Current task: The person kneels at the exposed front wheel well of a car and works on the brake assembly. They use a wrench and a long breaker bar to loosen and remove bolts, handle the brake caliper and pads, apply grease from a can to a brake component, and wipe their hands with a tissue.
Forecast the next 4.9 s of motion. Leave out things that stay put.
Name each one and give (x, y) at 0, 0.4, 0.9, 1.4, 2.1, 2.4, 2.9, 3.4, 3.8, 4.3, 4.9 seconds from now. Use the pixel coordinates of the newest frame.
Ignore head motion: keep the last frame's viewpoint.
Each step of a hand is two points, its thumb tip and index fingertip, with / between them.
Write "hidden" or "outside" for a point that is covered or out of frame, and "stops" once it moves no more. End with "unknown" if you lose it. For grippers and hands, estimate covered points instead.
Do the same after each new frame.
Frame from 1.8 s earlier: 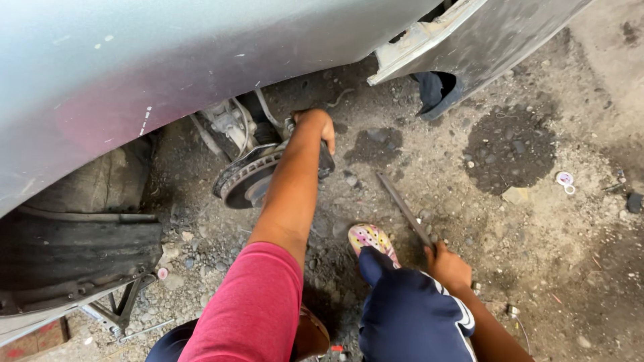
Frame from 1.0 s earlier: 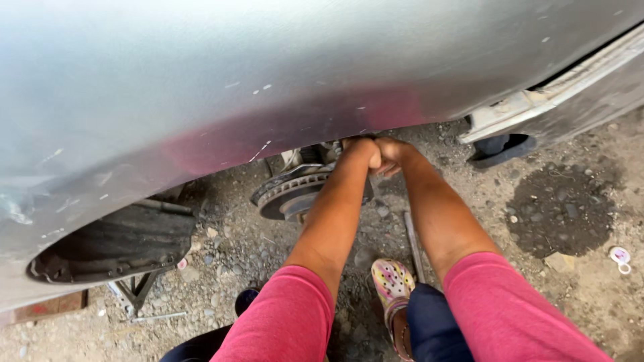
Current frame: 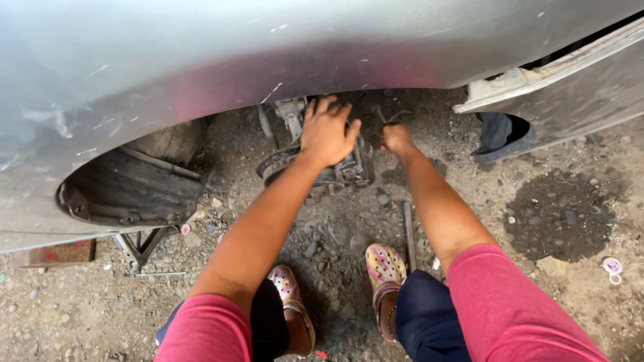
left hand: (360, 121)/(349, 102) (366, 134)/(347, 107) (370, 141)/(351, 118) (370, 141)/(348, 118) stops
right hand: (379, 122)/(372, 125) (359, 136)/(366, 147) stops

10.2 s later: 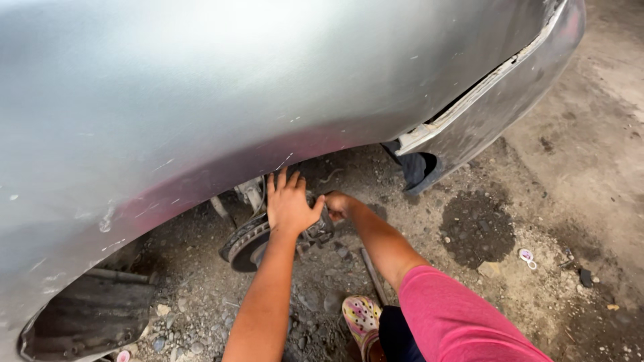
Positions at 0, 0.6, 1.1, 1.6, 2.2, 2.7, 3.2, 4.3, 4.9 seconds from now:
silver combination wrench: hidden hidden hidden hidden hidden (325, 177) (334, 178) (240, 301) (225, 316)
small caliper bolt: hidden hidden hidden hidden hidden hidden (301, 215) (284, 288) (247, 309)
left hand: (321, 197)/(300, 178) (321, 196)/(299, 176) (317, 199)/(293, 186) (316, 200)/(292, 185) (316, 202)/(292, 185) (315, 203)/(292, 185) (305, 213)/(297, 199) (278, 293)/(275, 286) (239, 316)/(236, 304)
right hand: (311, 195)/(313, 207) (309, 190)/(315, 203) (308, 199)/(309, 211) (307, 197)/(310, 210) (306, 199)/(306, 210) (308, 176)/(306, 183) (324, 205)/(327, 200) (287, 302)/(271, 284) (272, 317)/(291, 307)

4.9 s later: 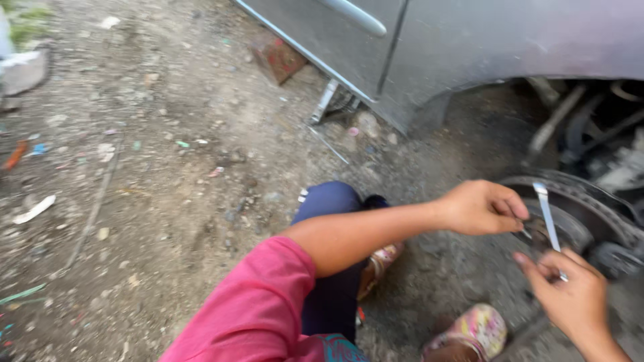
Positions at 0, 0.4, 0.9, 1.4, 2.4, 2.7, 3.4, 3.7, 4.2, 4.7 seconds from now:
silver combination wrench: (549, 223) (518, 277) (492, 285) (469, 281) stops
small caliper bolt: (525, 232) (501, 225) (512, 230) (533, 212) (519, 194) (519, 194) (525, 199) (520, 189) (542, 194) (637, 312)
left hand: (517, 227)/(522, 219) (496, 223)/(498, 217) (506, 233)/(512, 221) (527, 218)/(530, 205) (517, 198)/(519, 184) (517, 200)/(518, 187) (521, 202)/(524, 190) (517, 193)/(521, 179) (535, 193)/(542, 181) (620, 300)/(640, 299)
right hand: (519, 257)/(538, 273) (513, 311)/(524, 316) (471, 293)/(481, 300) (399, 227)/(406, 209) (390, 210)/(403, 194) (388, 213)/(403, 196) (397, 208)/(416, 195) (470, 215)/(442, 194) (535, 236)/(498, 229) outside

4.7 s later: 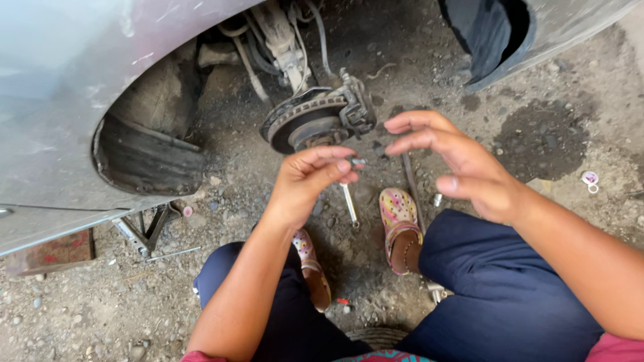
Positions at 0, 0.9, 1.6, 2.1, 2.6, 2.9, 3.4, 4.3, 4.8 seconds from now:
small caliper bolt: (356, 162) (365, 170) (369, 170) (366, 165) (366, 160) (354, 148) (355, 150) (235, 182) (216, 190)
left hand: (343, 167)/(349, 154) (359, 184)/(357, 164) (358, 184)/(356, 166) (355, 178)/(353, 162) (356, 172)/(351, 168) (348, 161)/(340, 160) (339, 161)/(339, 151) (237, 194)/(227, 188) (222, 193)/(210, 188)
right hand: (436, 180)/(399, 155) (433, 177)/(381, 167) (428, 168)/(379, 161) (393, 213)/(374, 167) (423, 134)/(375, 152) (426, 136)/(367, 145) (413, 162)/(374, 142) (281, 250)/(263, 222) (276, 261)/(266, 241)

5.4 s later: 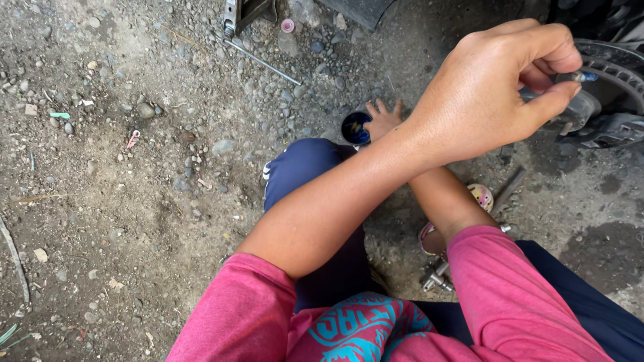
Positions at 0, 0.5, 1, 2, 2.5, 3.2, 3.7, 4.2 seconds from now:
small caliper bolt: (578, 76) (581, 78) (587, 63) hidden hidden hidden hidden hidden
left hand: (572, 86)/(566, 65) (574, 89)/(567, 68) (580, 67)/(582, 36) outside outside outside outside outside
right hand: (362, 154)/(367, 128) (365, 149)/(380, 137) (419, 173)/(412, 145) (642, 91)/(636, 70) (627, 104)/(605, 83) (626, 95)/(596, 73) (641, 95)/(608, 73) (643, 87)/(603, 70)

